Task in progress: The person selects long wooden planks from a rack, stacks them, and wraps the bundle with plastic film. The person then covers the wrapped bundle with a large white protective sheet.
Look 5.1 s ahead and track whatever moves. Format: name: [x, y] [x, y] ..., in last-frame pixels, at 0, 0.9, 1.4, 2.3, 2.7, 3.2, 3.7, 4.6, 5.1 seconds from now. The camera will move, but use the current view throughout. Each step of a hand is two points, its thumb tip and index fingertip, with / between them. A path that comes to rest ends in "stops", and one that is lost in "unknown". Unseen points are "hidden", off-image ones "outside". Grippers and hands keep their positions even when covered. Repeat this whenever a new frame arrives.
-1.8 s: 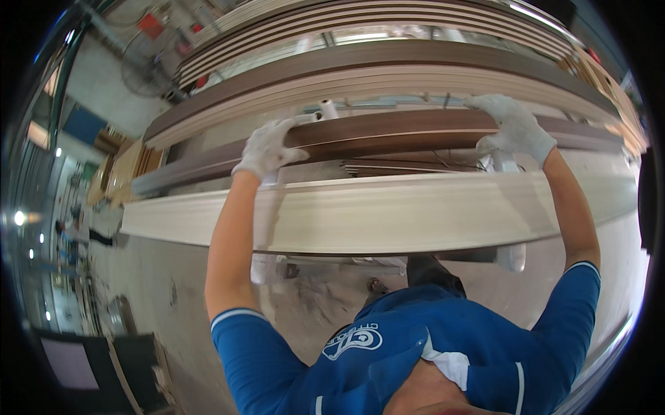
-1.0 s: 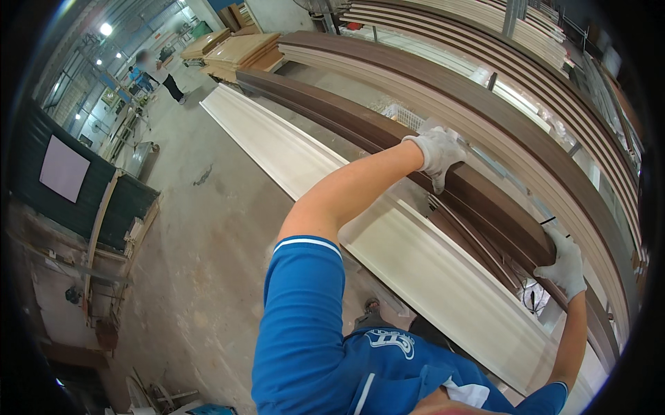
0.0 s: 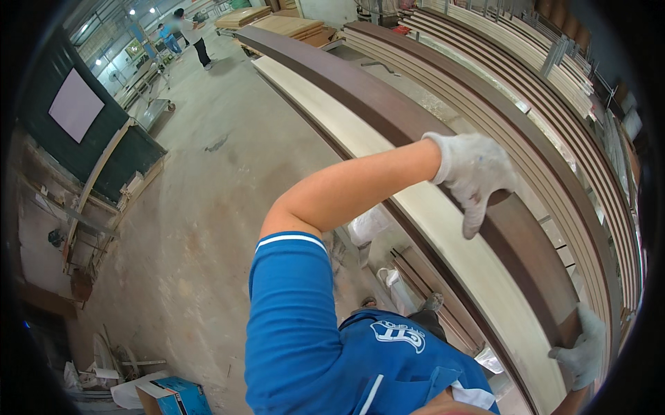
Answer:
long brown wooden plank: [525, 246] [479, 291] [518, 341] [484, 293] [504, 296] [508, 302] stops
long brown wooden plank: [495, 210] [495, 210] [495, 210] [495, 210] [495, 210] [494, 216] [508, 211] [596, 128] hidden
left hand: [463, 225]/[496, 194] [422, 253]/[450, 227] [410, 243]/[448, 213] [423, 246]/[456, 220] [423, 250]/[456, 220] [479, 214]/[484, 183] [484, 190]/[510, 167] [591, 139]/[575, 113] unknown
right hand: [554, 354]/[581, 307] [503, 360]/[526, 334] [494, 354]/[521, 331] [506, 366]/[528, 334] [557, 288]/[572, 253] [536, 269]/[546, 231] [550, 270]/[560, 229] unknown

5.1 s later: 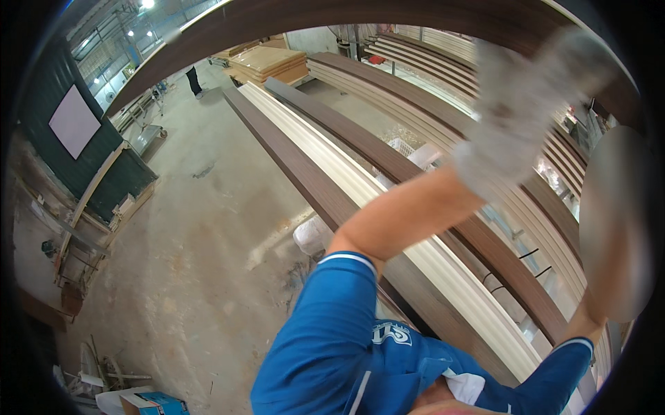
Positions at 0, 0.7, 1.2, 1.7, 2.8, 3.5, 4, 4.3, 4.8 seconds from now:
long brown wooden plank: [540, 26] hidden hidden [571, 154] [446, 322] [436, 333] [416, 303] stops
left hand: [556, 19]/outside [478, 287]/[503, 237] [502, 216]/[524, 140] [473, 124]/[511, 54] [374, 290]/[410, 257] [400, 277]/[417, 265] [426, 214]/[459, 185] [431, 230]/[474, 210] [435, 225]/[465, 209]

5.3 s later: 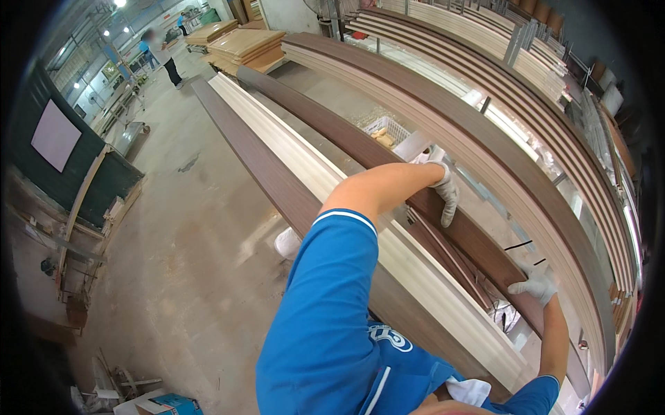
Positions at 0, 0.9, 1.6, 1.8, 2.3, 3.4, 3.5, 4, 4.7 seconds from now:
long brown grooved plank stack: [478, 246] [463, 270] [459, 281] [460, 279] [458, 282] [474, 307] [472, 306] [464, 294] [479, 289]
left hand: [440, 225]/[448, 208] [416, 240]/[438, 230] [425, 252]/[425, 239] [428, 257]/[421, 243] [423, 258]/[413, 240] [432, 280]/[462, 255] [434, 280]/[463, 254] [447, 324]/[489, 277] [400, 347]/[482, 306]
right hand: [510, 295]/[511, 262] [523, 355]/[514, 301] [506, 350]/[502, 317] [504, 339]/[500, 317] [500, 336]/[500, 315] [446, 383]/[469, 363] [447, 382]/[468, 362] [454, 387]/[477, 365] [447, 390]/[483, 365]

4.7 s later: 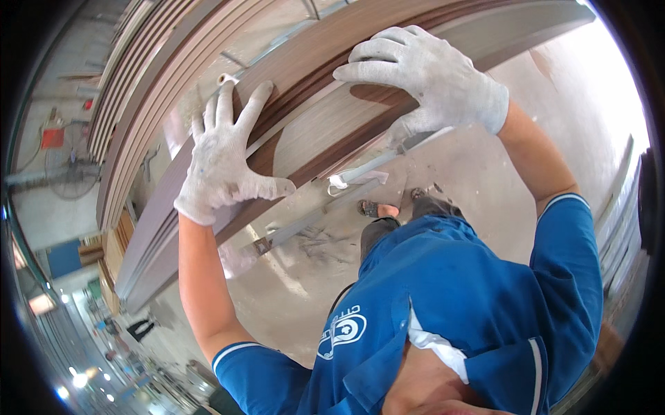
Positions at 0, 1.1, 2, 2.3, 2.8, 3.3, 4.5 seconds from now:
long brown grooved plank stack: [294, 73] [275, 50] stops
left hand: [294, 193]/[260, 84] [275, 87]/[242, 61] [267, 81]/[238, 62] [308, 88]/[248, 64] [360, 255]/[339, 256] [384, 317]/[389, 315] [248, 343]/[252, 344]
right hand: [400, 128]/[345, 76] [434, 185]/[431, 171] [514, 218]/[514, 222] [514, 177]/[512, 175] [494, 155]/[492, 152] [381, 208]/[386, 200] [199, 276]/[202, 271]

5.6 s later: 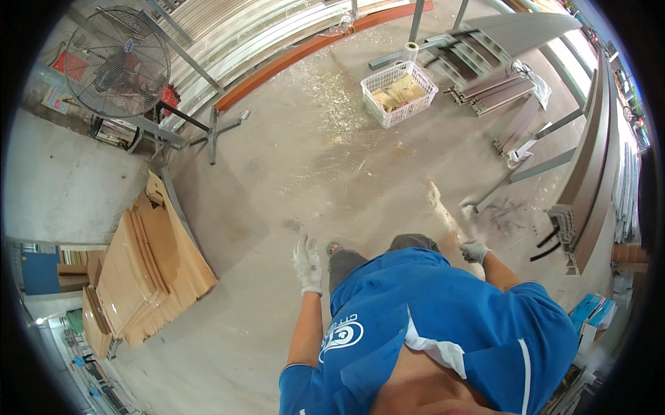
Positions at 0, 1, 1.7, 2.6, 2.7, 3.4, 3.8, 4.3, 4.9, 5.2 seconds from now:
short roll of clear plastic film: hidden [398, 68] [398, 68] [365, 76] [347, 73] [277, 61] [302, 138] [393, 249] [473, 237] [496, 273]
left hand: [315, 243]/[305, 235] [262, 153]/[263, 161] [352, 73]/[353, 75] [353, 68]/[353, 68] [346, 72]/[347, 72] [274, 70]/[278, 67] [291, 145]/[307, 141] [384, 246]/[395, 245] [467, 238]/[470, 233] [493, 276]/[493, 266]
right hand: [457, 244]/[459, 248] [314, 82]/[320, 85] [381, 69]/[393, 71] [367, 75]/[368, 77] [350, 72]/[351, 74] [283, 60]/[294, 47] [313, 132]/[319, 134] [512, 354]/[524, 351] [601, 265]/[600, 251] [593, 282]/[592, 260]

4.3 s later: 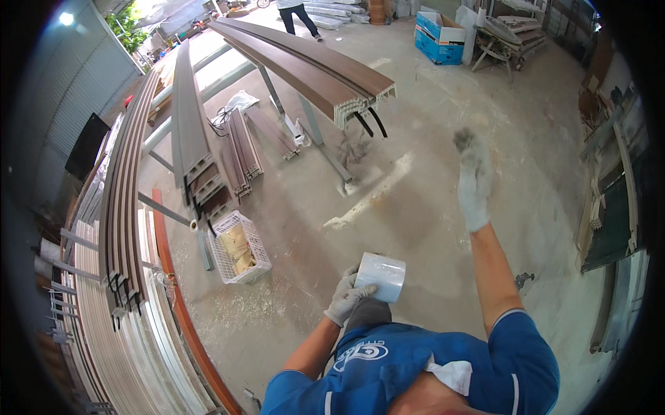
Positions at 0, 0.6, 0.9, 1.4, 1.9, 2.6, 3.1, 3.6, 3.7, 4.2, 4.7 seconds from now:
long brown wooden plank: [291, 44] [291, 44] [291, 44] [291, 44] [291, 44] [286, 78] [281, 85] [282, 74] [274, 65] stops
short roll of clear plastic film: [380, 277] [368, 199] [400, 168] [418, 132] [418, 125] [399, 102] [398, 110] [394, 117] [393, 119] [378, 91] [366, 30]
left hand: [377, 286]/[377, 274] [369, 205]/[365, 200] [403, 173]/[395, 172] [419, 132]/[414, 134] [401, 114]/[397, 130] [373, 105]/[367, 113] [368, 108]/[360, 112] [373, 121]/[360, 128] [374, 135]/[362, 135] [388, 94]/[385, 105] [371, 22]/[362, 29]
right hand: [466, 150]/[465, 131] [383, 60]/[372, 60] [399, 65]/[381, 68] [438, 117]/[425, 119] [415, 116]/[409, 122] [402, 94]/[395, 97] [403, 104]/[396, 105] [402, 111]/[395, 113] [399, 111]/[392, 113] [383, 83]/[376, 84] [366, 29]/[360, 31]

